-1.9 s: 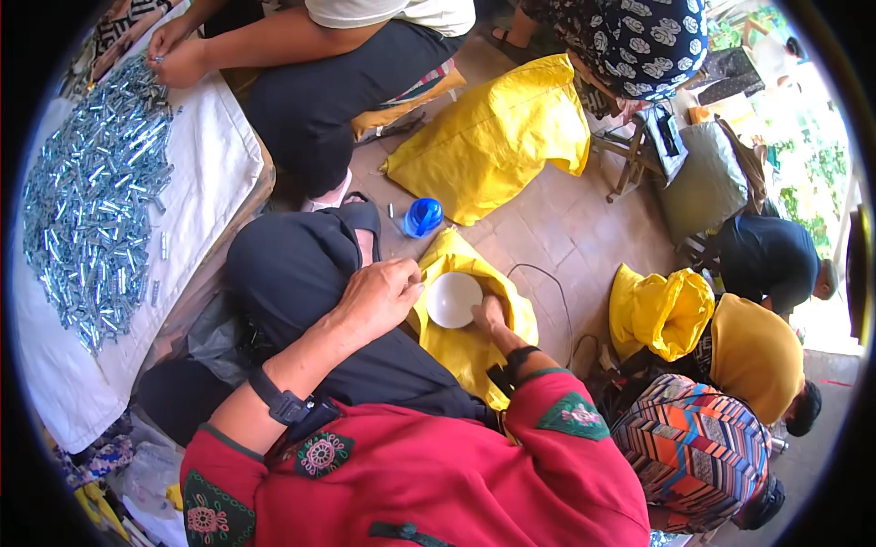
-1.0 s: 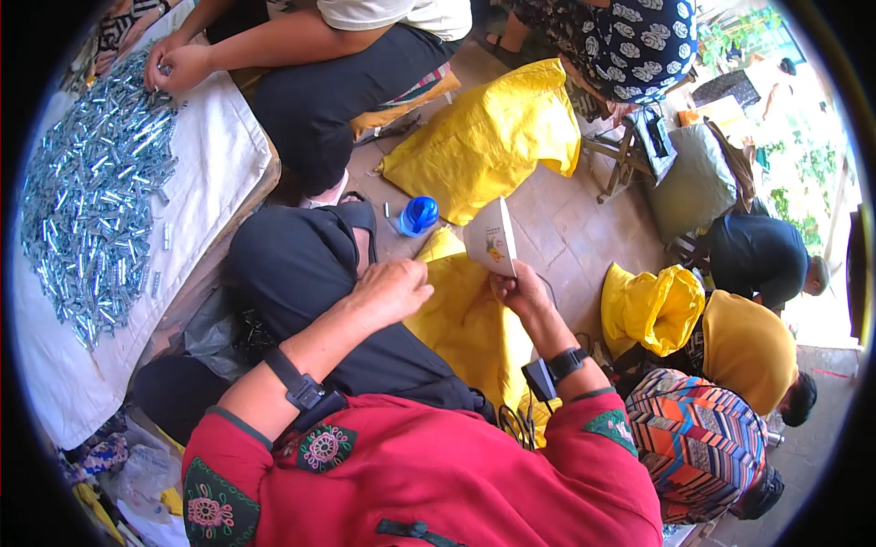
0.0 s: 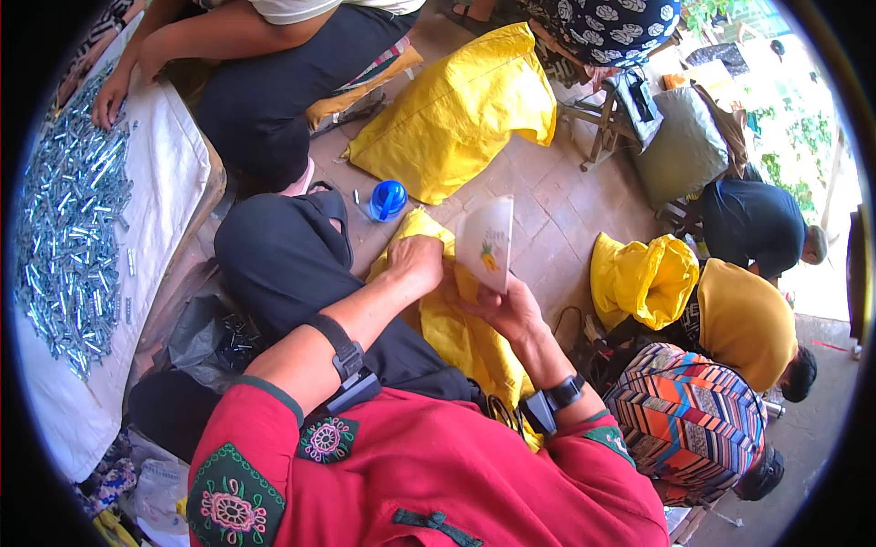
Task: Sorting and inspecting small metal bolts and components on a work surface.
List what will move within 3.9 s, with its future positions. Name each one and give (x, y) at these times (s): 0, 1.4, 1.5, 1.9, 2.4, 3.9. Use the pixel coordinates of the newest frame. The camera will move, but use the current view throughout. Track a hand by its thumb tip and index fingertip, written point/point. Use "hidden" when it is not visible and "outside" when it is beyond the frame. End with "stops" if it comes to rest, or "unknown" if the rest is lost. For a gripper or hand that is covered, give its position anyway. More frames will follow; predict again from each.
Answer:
white bowl with pineapple print: (486, 243) (501, 225) (517, 236) (518, 262) (522, 266) hidden
yellow woven sack: (458, 321) (446, 310) (447, 309) (445, 323) (446, 323) (418, 305)
left hand: (433, 261)/(433, 259) (456, 283)/(447, 268) (462, 286)/(451, 272) (465, 295)/(471, 275) (467, 295)/(467, 283) (436, 275)/(428, 289)
right hand: (492, 272)/(480, 269) (498, 250)/(484, 244) (509, 261)/(495, 253) (510, 277)/(490, 274) (514, 277)/(498, 274) (183, 260)/(174, 247)

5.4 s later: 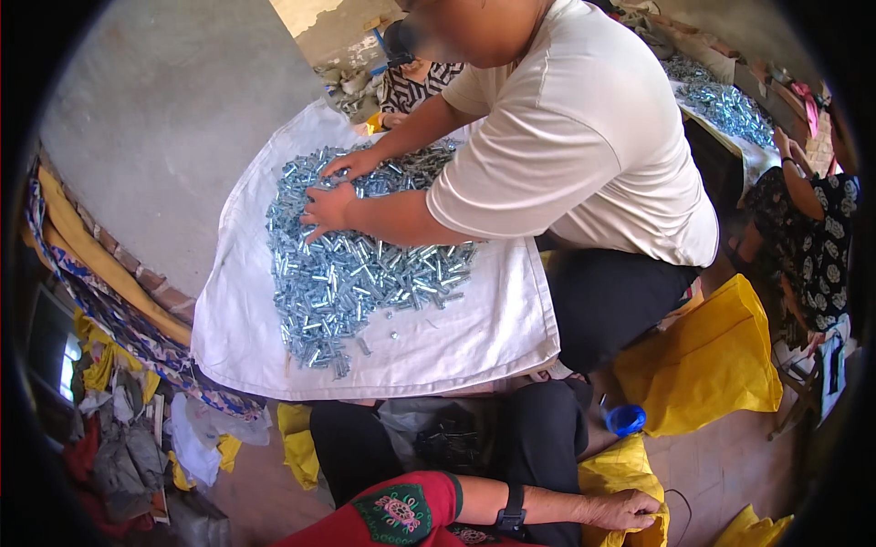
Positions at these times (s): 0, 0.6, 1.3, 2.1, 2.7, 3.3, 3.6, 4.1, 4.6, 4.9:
yellow woven sack: (619, 481) (631, 493) (632, 496) (634, 497) (630, 543) outside outside outside outside outside
left hand: (652, 532)/(644, 526) (648, 533)/(638, 527) (657, 537)/(647, 529) (657, 531)/(649, 526) (657, 521)/(651, 516) (646, 524)/(641, 515) (644, 520)/(641, 508) (642, 520)/(640, 507) (640, 512)/(636, 501) (639, 513)/(635, 502)
right hand: (289, 234)/(269, 221) (308, 213)/(286, 198) (322, 209)/(302, 194) (398, 219)/(377, 203) (623, 495)/(628, 486) outside outside outside (657, 522)/(650, 509) (660, 507)/(652, 494)

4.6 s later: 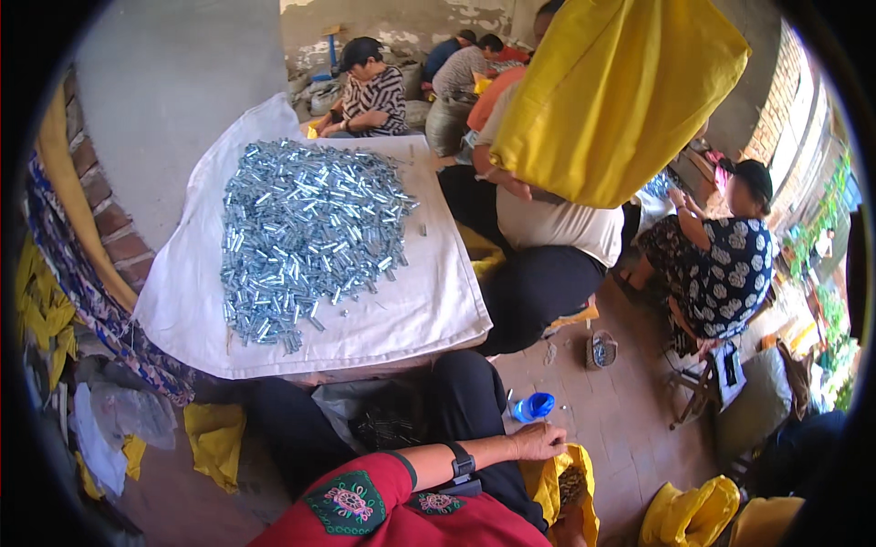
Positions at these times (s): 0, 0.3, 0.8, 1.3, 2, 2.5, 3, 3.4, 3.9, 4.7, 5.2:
silver metal anchor sleeve: hidden hidden hidden hidden (358, 385) (329, 378) (339, 346) (335, 339) (318, 327) (323, 331) (327, 334)
left hand: (565, 450)/(556, 445) (564, 452)/(555, 445) (539, 425)/(537, 425) (369, 403)/(376, 404) (367, 386)/(378, 371) (330, 375)/(341, 354) (342, 346)/(344, 342) (336, 346)/(332, 338) (317, 330)/(324, 332) (320, 332)/(327, 334) (322, 335)/(330, 335)
right hand: (579, 469)/(568, 461) (576, 455)/(565, 448) (561, 466)/(553, 459) (537, 476)/(532, 469) (527, 490)/(522, 480) (346, 387)/(342, 387) (350, 341)/(354, 347) (349, 329)/(355, 341) (368, 294)/(366, 282) (369, 317)/(364, 300) (343, 324)/(341, 324)

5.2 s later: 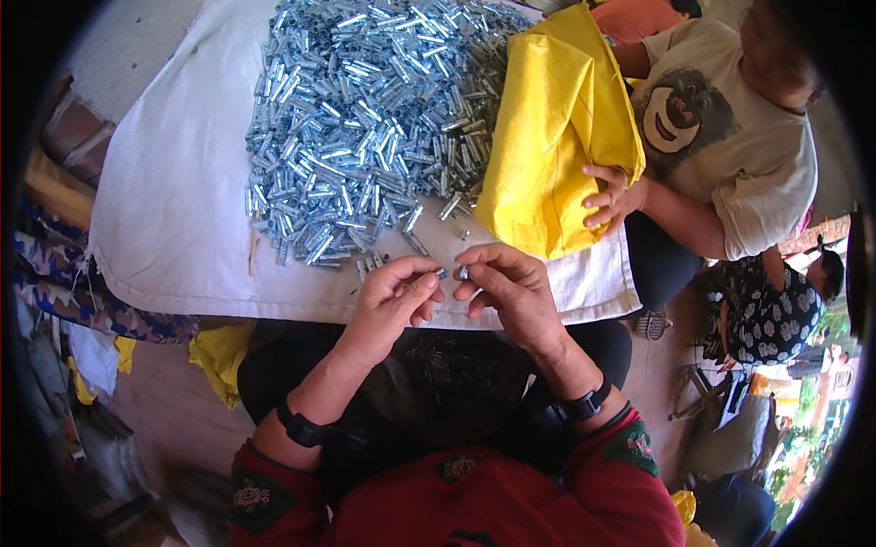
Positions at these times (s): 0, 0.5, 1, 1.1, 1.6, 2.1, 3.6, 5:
left hand: (432, 277)/(441, 273) (450, 291)/(455, 283) (444, 284)/(441, 277) (437, 279)/(440, 276) (441, 283)/(451, 277) (448, 288)/(459, 276) (410, 260)/(419, 245) (431, 268)/(446, 264)
right hand: (476, 268)/(469, 265) (477, 274)/(468, 274) (477, 277)/(471, 278) (473, 281)/(467, 282) (477, 273)/(471, 279) (479, 270)/(475, 279) (505, 218)/(514, 206) (476, 264)/(471, 265)

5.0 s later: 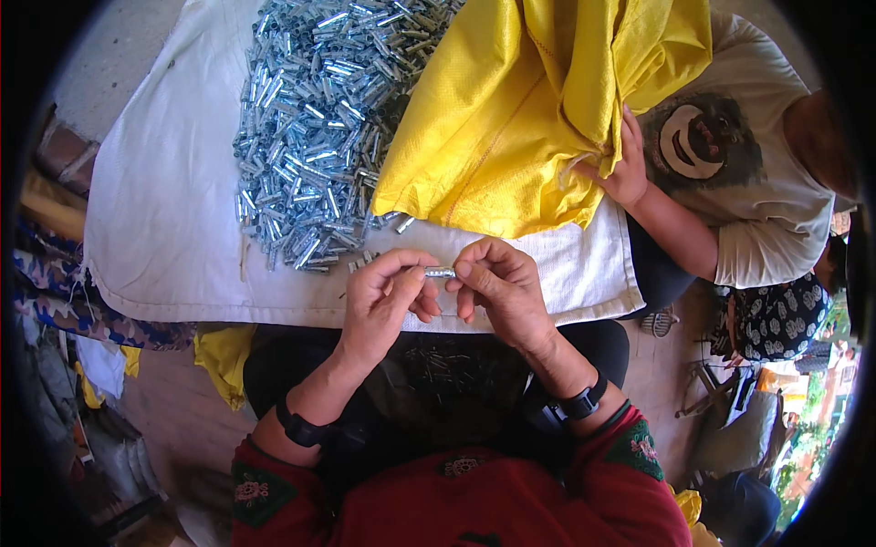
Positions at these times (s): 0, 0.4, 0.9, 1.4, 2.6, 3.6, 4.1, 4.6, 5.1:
silver metal anchor sleeve: (437, 272) (442, 287) (454, 367) hidden hidden hidden hidden hidden hidden
left hand: (418, 271)/(434, 266) (422, 277)/(444, 277) (450, 357)/(454, 359) (441, 377)/(443, 372) (351, 288)/(338, 282) (362, 273)/(350, 263) (370, 270)/(360, 267) (373, 274)/(366, 270) (371, 267)/(367, 265)
right hand: (465, 266)/(460, 266) (462, 281)/(463, 281) (475, 282)/(462, 269) (545, 301)/(544, 293) (400, 278)/(407, 269) (398, 282)/(398, 275) (509, 273)/(519, 264) (514, 259)/(526, 249) (529, 283)/(538, 276)

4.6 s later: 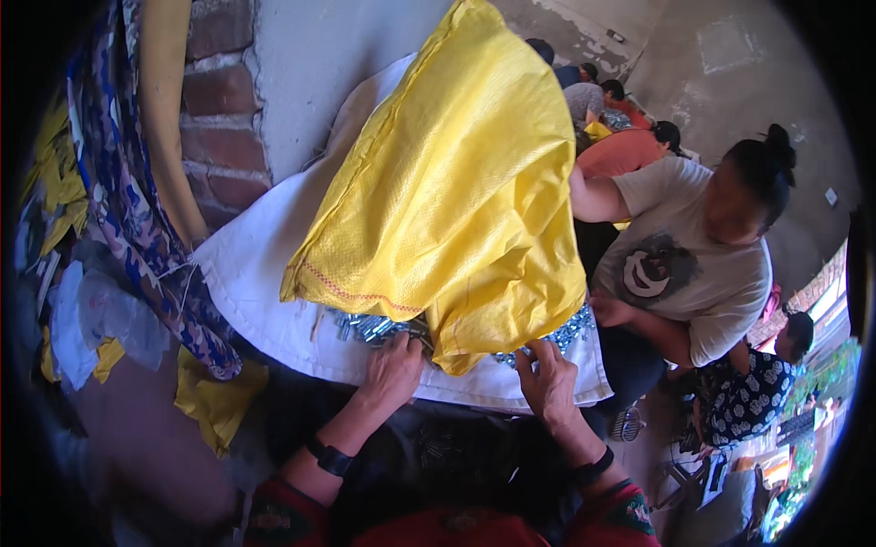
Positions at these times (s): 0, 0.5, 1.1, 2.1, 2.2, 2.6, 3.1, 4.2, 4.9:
silver metal anchor sleeve: hidden hidden hidden (435, 325) (437, 323) (446, 336) (451, 341) (446, 322) (471, 352)
left hand: (419, 357)/(413, 354) (418, 352)/(414, 351) (426, 349)/(420, 341) (441, 332)/(430, 332) (442, 331)/(431, 332) (451, 341)/(440, 342) (455, 350)/(446, 346) (449, 332)/(442, 336) (477, 357)/(471, 350)
right hand: (524, 354)/(533, 346) (528, 376)/(535, 370) (523, 365)/(523, 360) (480, 369)/(478, 353) (464, 367)/(461, 353) (482, 366)/(480, 352) (516, 357)/(510, 344) (494, 375)/(486, 364) (554, 352)/(557, 348)

